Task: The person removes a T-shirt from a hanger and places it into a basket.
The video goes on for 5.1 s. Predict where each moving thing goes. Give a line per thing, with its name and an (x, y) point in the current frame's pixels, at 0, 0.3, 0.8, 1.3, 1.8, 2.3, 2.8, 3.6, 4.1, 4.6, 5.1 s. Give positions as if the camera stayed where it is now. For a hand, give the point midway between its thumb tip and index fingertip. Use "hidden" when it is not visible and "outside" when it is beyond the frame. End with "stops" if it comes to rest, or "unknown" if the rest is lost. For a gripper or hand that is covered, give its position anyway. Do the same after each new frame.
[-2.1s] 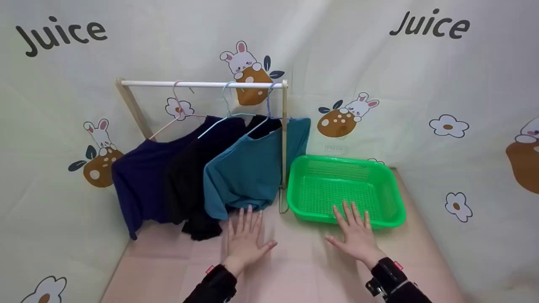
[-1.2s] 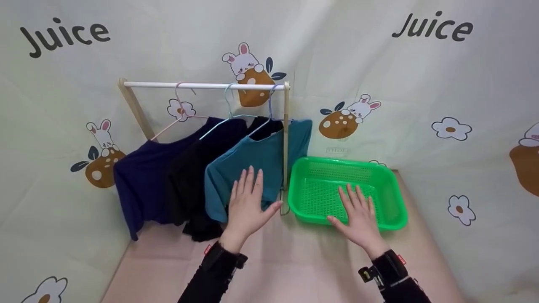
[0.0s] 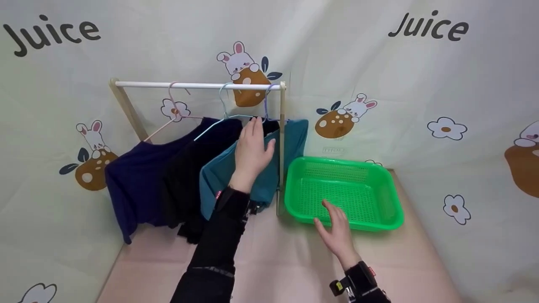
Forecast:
teal T-shirt: (261, 175) (261, 175) (267, 166) (252, 164) (243, 175) (235, 175) (240, 173) (268, 194) (274, 198) (284, 199) (282, 208)
blue wire hanger: (266, 123) (266, 122) (261, 123) (234, 124) (219, 140) (201, 147) (207, 141) (252, 161) (251, 162) (243, 162) (253, 166)
left hand: (263, 130) (264, 126) (264, 117) (233, 119) (217, 139) (192, 144) (199, 136) (248, 153) (245, 156) (235, 156) (246, 161)
right hand: (316, 212) (313, 214) (311, 211) (307, 208) (307, 209) (310, 208) (318, 183) (326, 175) (343, 181) (366, 184) (349, 188)

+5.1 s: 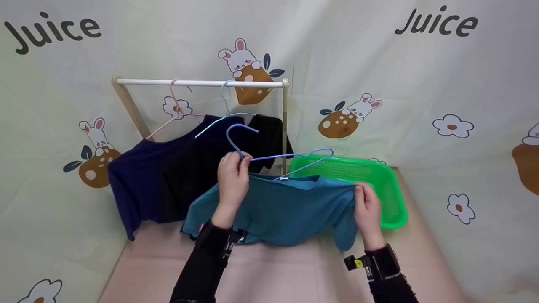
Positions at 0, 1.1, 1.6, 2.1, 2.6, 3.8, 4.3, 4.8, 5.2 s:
teal T-shirt: (278, 209) (281, 229) (285, 234) (280, 240) (297, 237) (297, 247) stops
blue wire hanger: (254, 165) (283, 162) (277, 157) (248, 157) (229, 160) (244, 130) (252, 133) stops
left hand: (247, 159) (270, 154) (256, 152) (231, 151) (212, 154) (237, 120) (249, 120) (252, 124) (267, 149)
right hand: (351, 188) (321, 211) (317, 227) (343, 222) (384, 213) (350, 219) (331, 226) (296, 248) (291, 255)

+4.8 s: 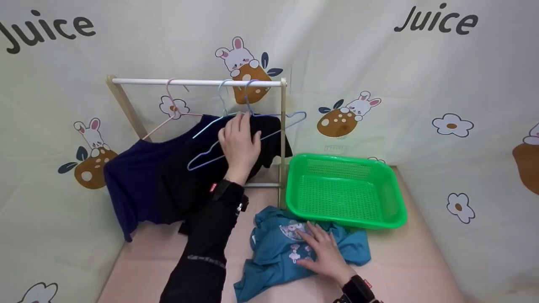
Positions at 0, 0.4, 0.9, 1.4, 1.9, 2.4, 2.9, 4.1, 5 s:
teal T-shirt: (291, 248) (291, 248) (290, 249) (294, 248) (297, 245) (301, 232) (352, 173) (348, 196) (348, 196)
left hand: (250, 124) (266, 149) (270, 177) (265, 193) (253, 207) (245, 217) (236, 220) (200, 178) (219, 128)
right hand: (295, 248) (290, 255) (293, 258) (306, 242) (314, 231) (323, 207) (381, 165) (369, 207) (352, 220)

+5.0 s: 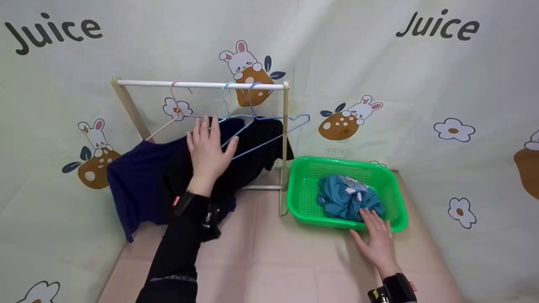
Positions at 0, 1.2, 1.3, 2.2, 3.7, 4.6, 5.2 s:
black T-shirt: (229, 170) (218, 159) (216, 159) (208, 190) (240, 218) (255, 226) (268, 223)
mint green wire hanger: (227, 120) (212, 108) (203, 109) (191, 154) (235, 206) (248, 207) (241, 201)
left hand: (222, 130) (208, 109) (201, 110) (186, 155) (228, 206) (242, 204) (232, 201)
right hand: (353, 224) (338, 228) (337, 228) (330, 228) (296, 224) (319, 221) (343, 216)

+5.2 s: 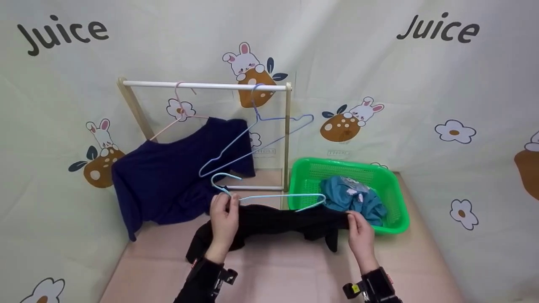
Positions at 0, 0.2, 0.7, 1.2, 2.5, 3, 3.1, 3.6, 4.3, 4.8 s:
black T-shirt: (269, 223) (267, 226) (268, 230) (268, 235) (262, 232) stops
mint green wire hanger: (243, 201) (247, 201) (265, 199) (273, 179) (219, 163) (183, 163) (178, 163) (186, 155) (211, 131) (219, 124)
left hand: (234, 201) (237, 201) (256, 192) (261, 173) (203, 155) (166, 154) (161, 153) (173, 147) (204, 121) (214, 115)
right hand: (344, 217) (337, 218) (317, 223) (309, 227) (324, 221) (331, 222) (331, 221) (333, 218) (329, 218) (318, 221)

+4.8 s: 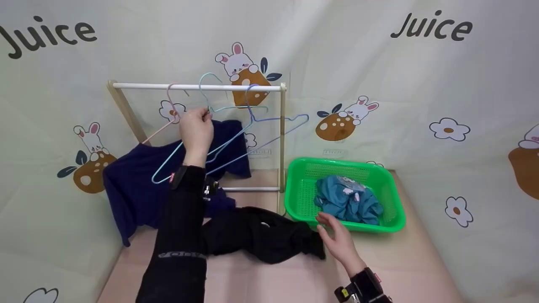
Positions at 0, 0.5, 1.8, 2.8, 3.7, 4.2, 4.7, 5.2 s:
black T-shirt: (259, 234) (259, 234) (259, 237) (268, 230) (348, 173) (350, 183) (347, 196) (347, 196)
mint green wire hanger: (213, 126) (220, 135) stops
left hand: (208, 117) (216, 126) (214, 151) (209, 178) (198, 184) (194, 183) (190, 177) (181, 161)
right hand: (315, 222) (290, 235) (282, 254) (303, 220) (388, 146) (371, 161) (335, 197) (337, 205)

